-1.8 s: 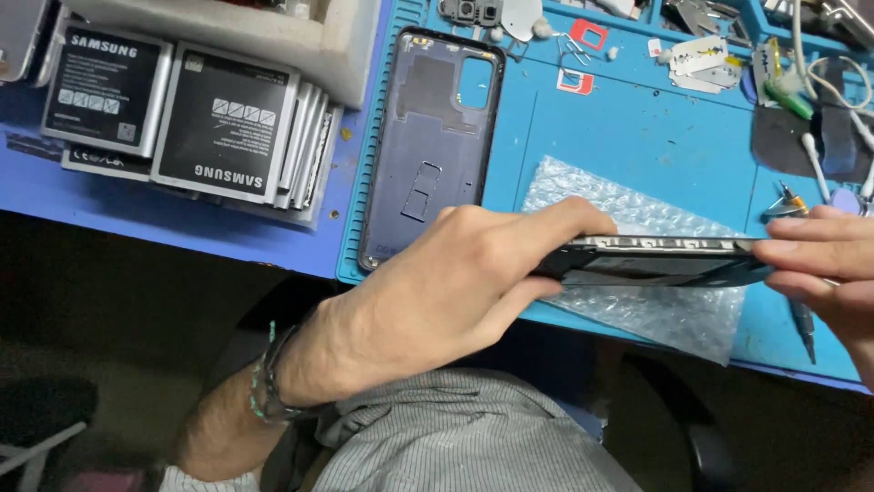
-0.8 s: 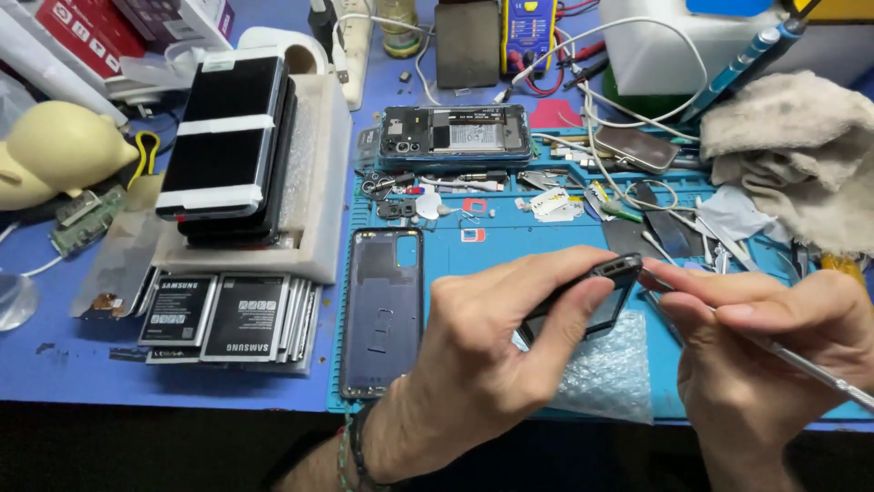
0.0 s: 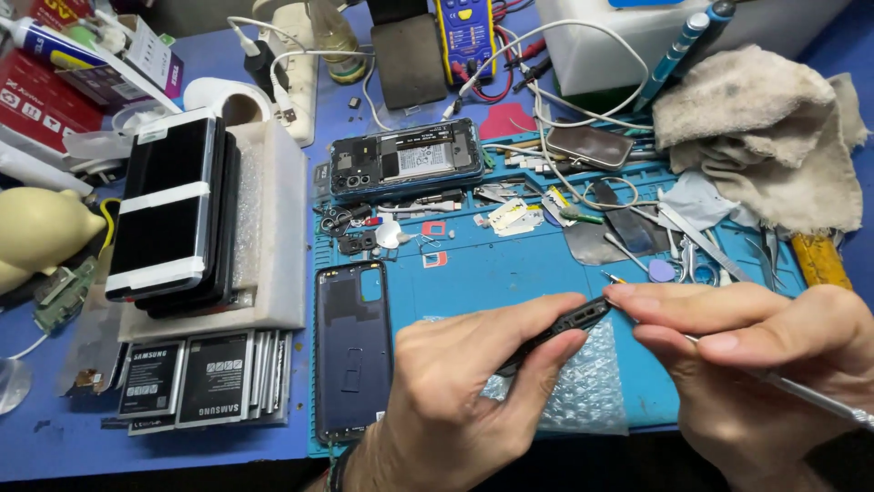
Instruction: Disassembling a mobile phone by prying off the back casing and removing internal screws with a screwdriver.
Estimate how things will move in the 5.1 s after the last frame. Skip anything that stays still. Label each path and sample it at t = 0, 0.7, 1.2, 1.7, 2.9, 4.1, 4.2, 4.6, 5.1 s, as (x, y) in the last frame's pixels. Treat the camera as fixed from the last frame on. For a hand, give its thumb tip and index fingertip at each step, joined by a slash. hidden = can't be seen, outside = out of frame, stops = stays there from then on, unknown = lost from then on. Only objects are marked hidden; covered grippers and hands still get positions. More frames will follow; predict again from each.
black smartphone with exposed battery: (557, 335) (556, 336) (570, 342) (557, 323) (551, 327) (571, 359) (590, 357) (570, 355) (589, 375)
thin silver pry tool: (758, 372) (778, 379) (787, 362) (797, 344) (766, 337) hidden hidden (800, 209) (717, 241)
left hand: (577, 335)/(578, 305) (589, 340)/(582, 306) (596, 357)/(595, 319) (586, 329)/(581, 297) (586, 344)/(579, 309) (601, 379)/(613, 353) (603, 379)/(613, 356) (585, 372)/(570, 334) (594, 399)/(580, 354)
right hand: (646, 335)/(700, 348) (708, 353)/(715, 350) (758, 383)/(732, 359) (702, 343)/(692, 319) (752, 317)/(696, 313) (778, 321)/(735, 301) (789, 286)/(754, 253) (801, 267)/(801, 247) (735, 306)/(750, 251)

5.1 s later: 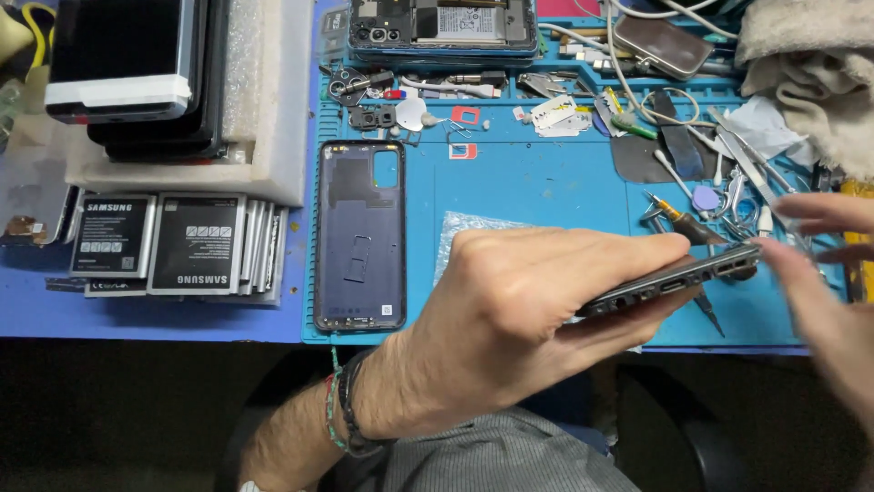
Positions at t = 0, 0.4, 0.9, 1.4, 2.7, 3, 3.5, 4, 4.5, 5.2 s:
black smartphone with exposed battery: (662, 282) (619, 274) (572, 285) (542, 265) (583, 271) (546, 280) (536, 266) stops
dark gray precision screwdriver: (702, 299) (702, 299) hidden hidden hidden hidden (659, 246) (673, 287) (591, 210) (585, 210)
left hand: (675, 305)/(680, 252) (663, 289)/(661, 254) (489, 302)/(408, 164) (509, 330)/(501, 205) (523, 300)/(411, 199) (552, 321)/(519, 229) (492, 319)/(465, 209) (483, 328)/(455, 215) (483, 323)/(442, 211) (484, 322)/(449, 209)
right hand: (754, 247)/(787, 194) (546, 287)/(639, 211) (613, 342)/(610, 224) (581, 321)/(575, 212) (579, 243)/(543, 212) (543, 250)/(523, 209) (669, 264)/(685, 248) (664, 255)/(651, 249) (609, 196)/(604, 199) (597, 211)/(600, 176)

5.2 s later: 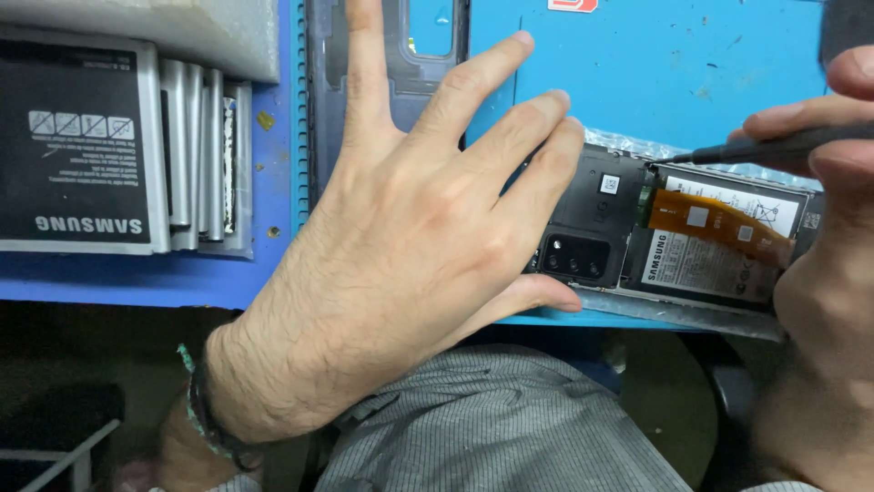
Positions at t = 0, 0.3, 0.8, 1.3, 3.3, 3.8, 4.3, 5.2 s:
dark gray precision screwdriver: (785, 144) (781, 129) (825, 90) (785, 129) hidden outside (729, 22) (857, 96)
left hand: (572, 307)/(558, 117) (589, 301)/(579, 119) (719, 183)/(852, 43) (806, 193)/(789, 126) (608, 308)/(557, 150) (606, 297)/(564, 85) (630, 309)/(574, 178) (620, 303)/(597, 135)
right hand: (852, 159)/(835, 79) (840, 124)/(806, 61) outside (854, 60)/outside unknown

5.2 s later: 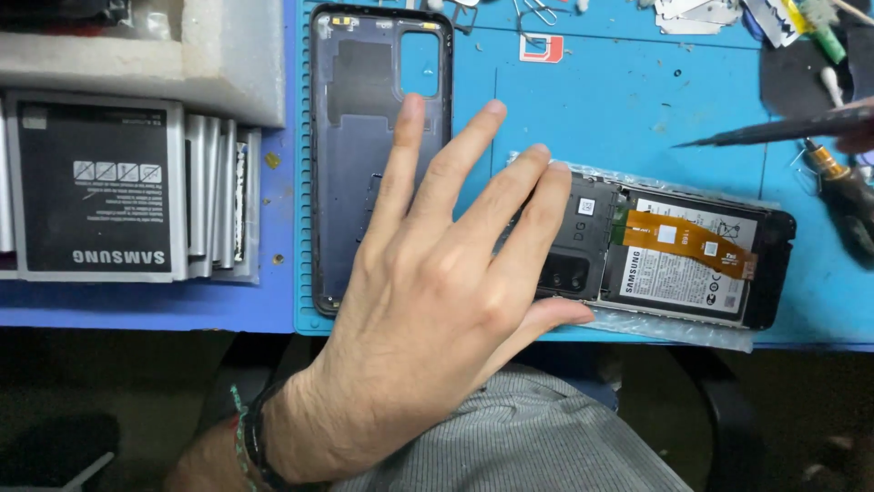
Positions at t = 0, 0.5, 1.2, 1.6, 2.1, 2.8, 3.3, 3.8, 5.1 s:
dark gray precision screwdriver: (799, 128) (739, 167) (715, 150) (706, 138) (705, 127) (707, 143) (736, 151) (723, 128) (713, 139)
left hand: (592, 322)/(557, 172) (605, 313)/(556, 169) (604, 310)/(558, 172) (689, 169)/(714, 149) (679, 174)/(719, 112) (596, 323)/(568, 168) (587, 314)/(557, 155) (591, 318)/(554, 157) (591, 309)/(497, 183)
right hand: (795, 131)/(777, 89) (800, 182)/(771, 149) (767, 123)/(732, 87) (725, 106)/(836, 46) (768, 69)/(781, 27) (711, 120)/(806, 31) (763, 191)/(811, 79) (829, 110)/(812, 10) (758, 94)/(722, 79)

